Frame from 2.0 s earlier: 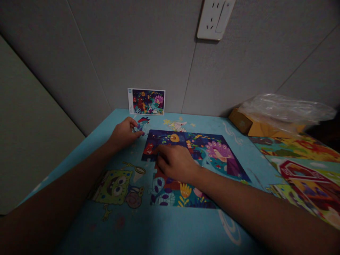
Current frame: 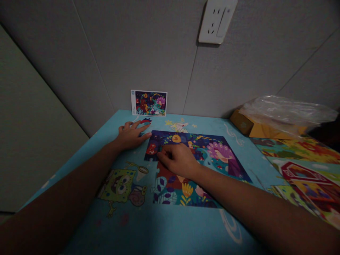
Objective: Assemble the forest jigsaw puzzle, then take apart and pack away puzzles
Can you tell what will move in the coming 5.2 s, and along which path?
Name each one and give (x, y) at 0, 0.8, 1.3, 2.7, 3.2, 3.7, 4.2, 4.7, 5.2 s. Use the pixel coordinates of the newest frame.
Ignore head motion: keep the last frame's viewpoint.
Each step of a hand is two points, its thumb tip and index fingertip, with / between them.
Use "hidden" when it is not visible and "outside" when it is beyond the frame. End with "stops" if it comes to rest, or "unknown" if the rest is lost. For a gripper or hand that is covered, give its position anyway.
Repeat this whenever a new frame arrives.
red and teal puzzle piece: (146, 121) (146, 121) (143, 127) (157, 145) (150, 161) (148, 167) (147, 170) stops
left hand: (151, 134)/(149, 124) (149, 133)/(146, 127) (145, 129)/(141, 136) (159, 146)/(164, 138) (154, 163)/(154, 158) (149, 167)/(152, 159) (149, 168)/(151, 161) (150, 166)/(150, 161) (151, 162)/(149, 161)
right hand: (159, 154)/(166, 161) (159, 154)/(166, 161) (160, 154)/(166, 161) (159, 149)/(165, 154) (156, 158)/(156, 152) (157, 166)/(162, 168) (156, 174)/(164, 173) (154, 175)/(160, 172) (156, 173)/(163, 173)

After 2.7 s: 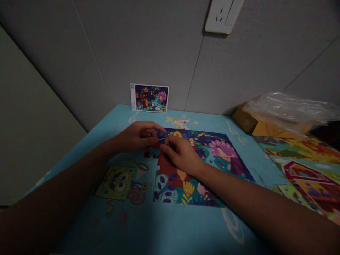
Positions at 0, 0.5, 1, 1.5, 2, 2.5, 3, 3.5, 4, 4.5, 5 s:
red and teal puzzle piece: (159, 141) (151, 159) (148, 164) (147, 168) stops
left hand: (160, 142)/(165, 135) (154, 160)/(154, 155) (149, 164)/(152, 156) (150, 165)/(151, 158) (151, 163)/(150, 158) (152, 159)/(149, 157) (152, 159)/(149, 157) (151, 159)/(149, 157) (151, 159)/(149, 158) (150, 145)/(145, 146) (147, 140)/(138, 133)
right hand: (160, 146)/(166, 151) (157, 155)/(156, 148) (158, 164)/(162, 165) (157, 171)/(165, 171) (155, 172)/(161, 170) (156, 170)/(164, 171) (164, 163)/(169, 168) (161, 168)/(163, 171) (163, 170)/(160, 171) (158, 170)/(162, 173) (157, 170)/(161, 172)

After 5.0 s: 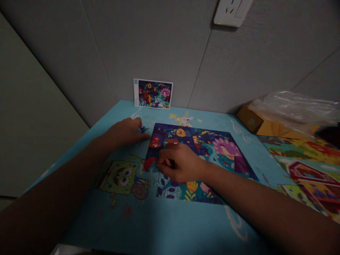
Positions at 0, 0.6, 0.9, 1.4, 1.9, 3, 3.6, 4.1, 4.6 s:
blue leaf-pattern puzzle piece: (143, 130) (158, 134) (149, 166) (146, 185) stops
left hand: (150, 137)/(141, 129) (164, 141)/(159, 137) (162, 158)/(157, 154) (159, 158)/(154, 157) (155, 172)/(151, 166) (147, 174)/(145, 171) (159, 140)/(153, 142) (163, 137)/(165, 127) (162, 133)/(163, 124)
right hand: (161, 166)/(165, 169) (164, 143)/(169, 151) (160, 161)/(165, 164) (160, 172)/(165, 174) (159, 171)/(160, 170) (156, 181)/(154, 174) (157, 177)/(156, 177) (161, 159)/(158, 156) (170, 142)/(177, 136)

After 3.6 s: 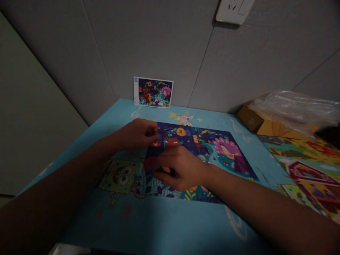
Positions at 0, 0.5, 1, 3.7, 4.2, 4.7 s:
clear plastic bag with printed text: hidden hidden hidden (319, 114) outside (330, 174)
clear plastic bags: (298, 110) (298, 110) (298, 110) outside hidden hidden
left hand: (159, 139)/(153, 141) (163, 136)/(165, 126) (162, 132)/(163, 123) (194, 148)/(185, 130) stops
right hand: (157, 176)/(156, 176) (161, 158)/(158, 155) (171, 141)/(177, 135) (299, 129)/(316, 111) outside/(337, 150) (320, 137)/(321, 138)

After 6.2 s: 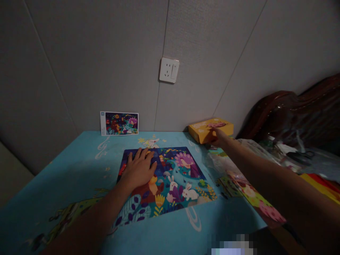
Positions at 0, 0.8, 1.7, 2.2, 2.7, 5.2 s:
yellow puzzle box: (211, 130) (169, 136) (154, 140) (150, 128) (161, 140) (174, 135)
left hand: (155, 162)/(154, 154) (145, 145)/(145, 138) (135, 141)/(127, 139) (128, 147)/(136, 141) (132, 142)/(135, 134) (154, 158)/(155, 155)
right hand: (209, 129)/(209, 130) (164, 155)/(165, 145) (173, 153)/(173, 149) (178, 155)/(196, 130) (172, 154)/(172, 141) unknown

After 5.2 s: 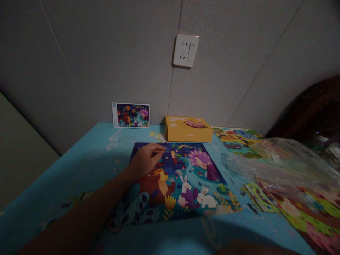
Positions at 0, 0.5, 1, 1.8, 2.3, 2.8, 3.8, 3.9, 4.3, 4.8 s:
forest jigsaw puzzle: (171, 174) (171, 174) (171, 174) (171, 174) (171, 174) (171, 174) (170, 181) (171, 190) stops
puzzle piece with red animal: hidden hidden hidden (133, 164) (133, 164) (133, 164) (132, 173) (130, 177) stops
blue leaf-pattern puzzle piece: (119, 216) (119, 216) (119, 216) (119, 216) (119, 216) (119, 216) (113, 231) (111, 244) (111, 242) (111, 245)
red and teal puzzle piece: (132, 192) (132, 192) (132, 192) (132, 192) (132, 192) (132, 192) (125, 201) (123, 211) stops
clear plastic bag with printed text: (247, 168) (247, 168) (247, 168) (180, 158) (155, 141) (135, 139) (97, 135) stops
left hand: (164, 154)/(166, 151) (164, 153)/(166, 151) (164, 153)/(166, 151) (170, 170)/(173, 152) (144, 135)/(145, 134) unknown

